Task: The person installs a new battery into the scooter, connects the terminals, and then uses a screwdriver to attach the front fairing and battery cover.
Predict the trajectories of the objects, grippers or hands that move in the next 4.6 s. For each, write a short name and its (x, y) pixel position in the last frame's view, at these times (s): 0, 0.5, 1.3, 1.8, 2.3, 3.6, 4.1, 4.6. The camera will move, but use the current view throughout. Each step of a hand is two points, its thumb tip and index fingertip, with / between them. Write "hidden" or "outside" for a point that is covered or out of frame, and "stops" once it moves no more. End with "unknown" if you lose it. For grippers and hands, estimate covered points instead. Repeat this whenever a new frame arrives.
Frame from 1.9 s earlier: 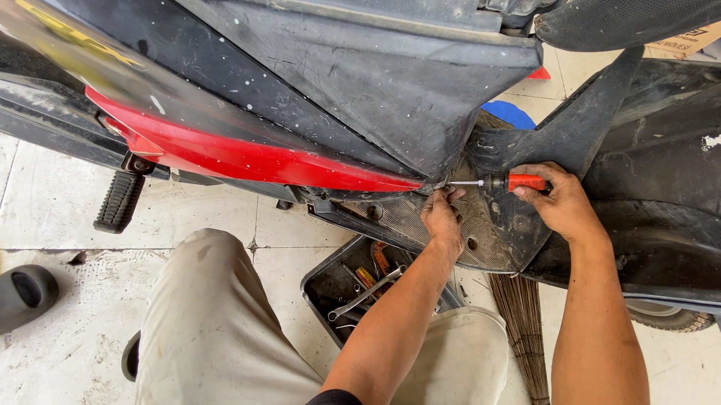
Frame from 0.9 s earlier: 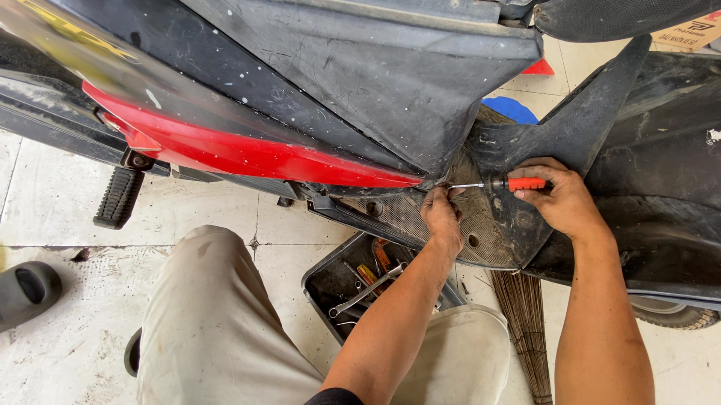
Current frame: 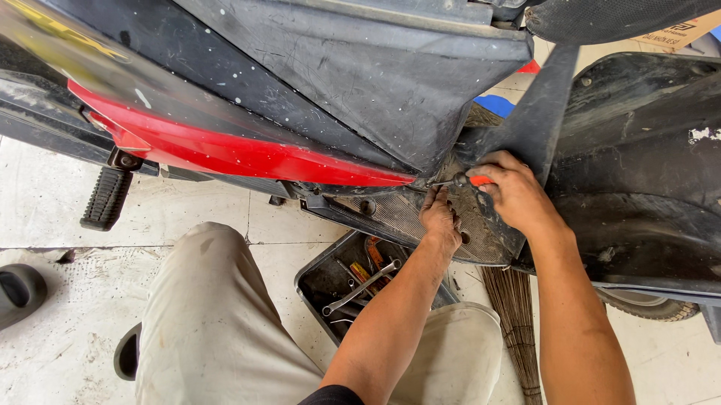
red-handled screwdriver: (471, 180) (464, 171) (467, 174) (465, 174) (462, 177) (473, 182) (497, 194) (489, 197)
left hand: (447, 192)/(438, 188) (457, 243)/(449, 215) (466, 244)/(449, 216) (463, 245)/(451, 225) (461, 244)/(453, 225) (431, 197)/(443, 195) (427, 205)/(438, 204) (423, 196)/(431, 201)
right hand: (480, 191)/(471, 179) (463, 175)/(472, 158) (466, 176)/(475, 160) (471, 177)/(478, 168) (464, 177)/(481, 173) (469, 192)/(475, 182) (490, 207)/(490, 191) (484, 215)/(486, 194)

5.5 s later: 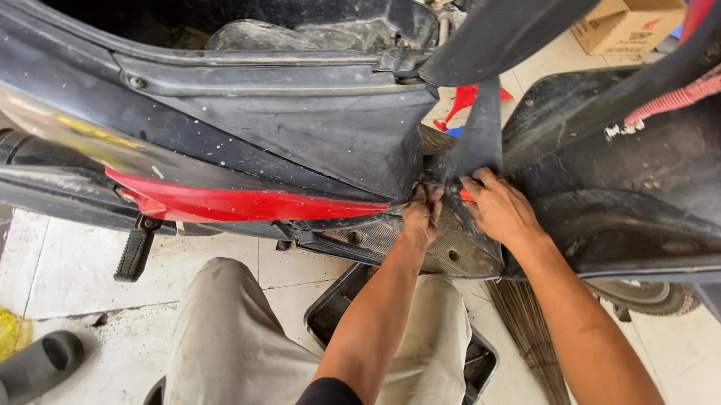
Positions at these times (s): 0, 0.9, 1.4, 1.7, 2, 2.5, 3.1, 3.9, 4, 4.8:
red-handled screwdriver: (464, 195) hidden hidden hidden hidden hidden (429, 140) (441, 145) (440, 151) hidden
black pointed plastic cover panel: (475, 160) (488, 152) (493, 149) (494, 149) (484, 149) (481, 155) (490, 152) (500, 158) (504, 166) (494, 156)
left hand: (422, 188)/(427, 188) (431, 186)/(435, 186) (428, 189)/(432, 186) (441, 219)/(435, 223) (425, 221)/(426, 227) (427, 216)/(427, 224) (424, 216)/(423, 222) (424, 214)/(422, 220) (425, 213)/(421, 218) (418, 219)/(411, 213)
right hand: (467, 211)/(463, 189) (445, 177)/(442, 171) (444, 160)/(441, 160) (443, 159)/(441, 154) (432, 166)/(433, 157) (439, 184)/(437, 185) (430, 151)/(436, 133) (437, 151)/(443, 141) (441, 148)/(450, 142) (430, 145)/(445, 132)

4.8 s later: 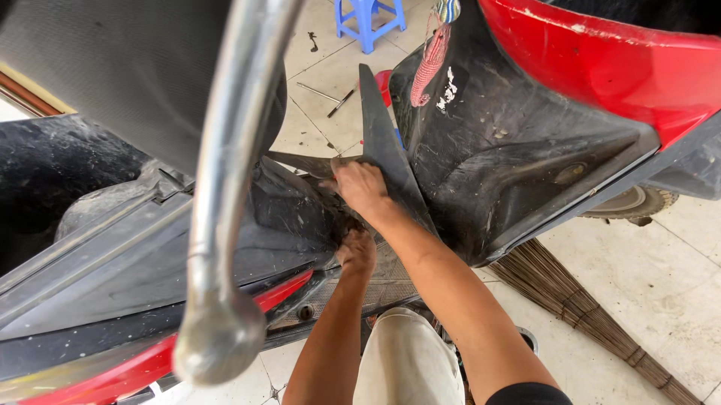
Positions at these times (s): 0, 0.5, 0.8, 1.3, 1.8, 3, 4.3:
black pointed plastic cover panel: (390, 163) (386, 164) (384, 158) (381, 164) (374, 165) (388, 169) (389, 167)
right hand: (325, 188)/(336, 167) (338, 199)/(346, 199) (336, 191)/(324, 168) (323, 183)/(333, 176) (330, 194)/(338, 189) (332, 192)/(336, 173) (337, 185)/(344, 174)

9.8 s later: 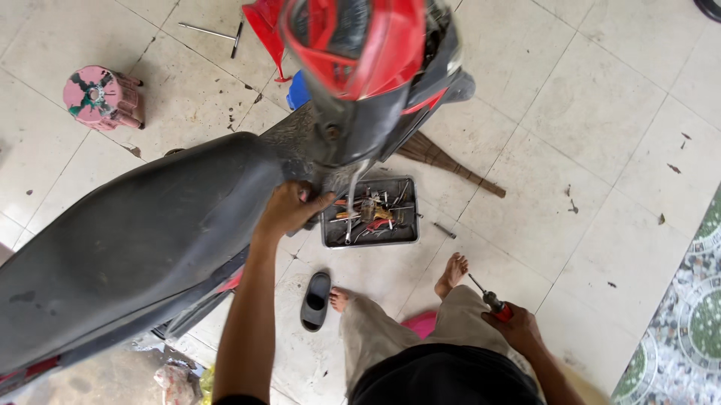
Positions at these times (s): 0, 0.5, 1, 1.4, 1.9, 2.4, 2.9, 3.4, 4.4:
red-handled screwdriver: (497, 307) (665, 224) (598, 60) outside outside outside outside outside outside
scooter handlebar with red cowl: (355, 51) outside outside outside stops
left hand: (333, 202)/(319, 200) (396, 163)/(392, 165) (416, 136)/(414, 159) (429, 126)/(454, 139) outside/(441, 4) (418, 13)/(407, 23) (407, 19)/(407, 26) (412, 14)/(412, 10) (410, 25)/(407, 20)
right hand: (487, 321)/(501, 327) (649, 237)/(658, 245) (602, 75)/(596, 67) outside outside outside/(427, 3) outside outside outside

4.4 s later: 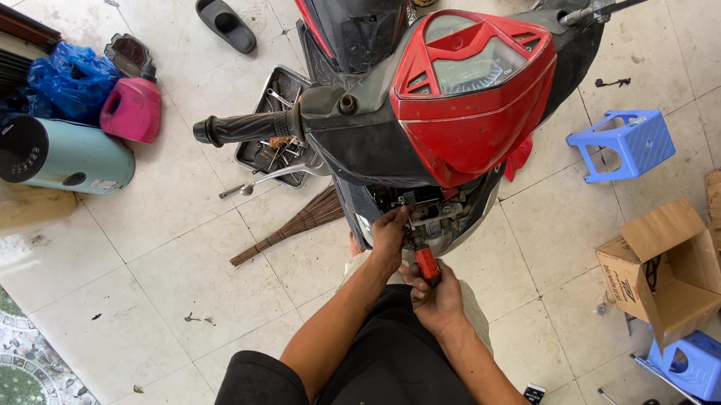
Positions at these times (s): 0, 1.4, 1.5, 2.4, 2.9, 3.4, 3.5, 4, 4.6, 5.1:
red-handled screwdriver: (425, 258) (422, 259) (421, 255) (462, 223) (451, 204) (469, 254) (470, 253) (459, 243) (440, 224) (416, 209)
left hand: (406, 211)/(413, 214) (407, 207)/(414, 215) (408, 206)/(417, 216) (408, 211)/(402, 213) (398, 228)/(396, 229) (420, 240)/(419, 233) (421, 242)/(423, 236) (420, 237)/(418, 235) (409, 226)/(402, 216) (405, 224)/(400, 218)
right hand: (441, 262)/(421, 261) (432, 268)/(427, 260) (414, 269)/(430, 245) (450, 237)/(469, 219) (448, 212)/(458, 195) (461, 262)/(467, 252) (462, 264)/(467, 254) (444, 256)/(457, 241) (416, 230)/(435, 222) (403, 211)/(419, 205)

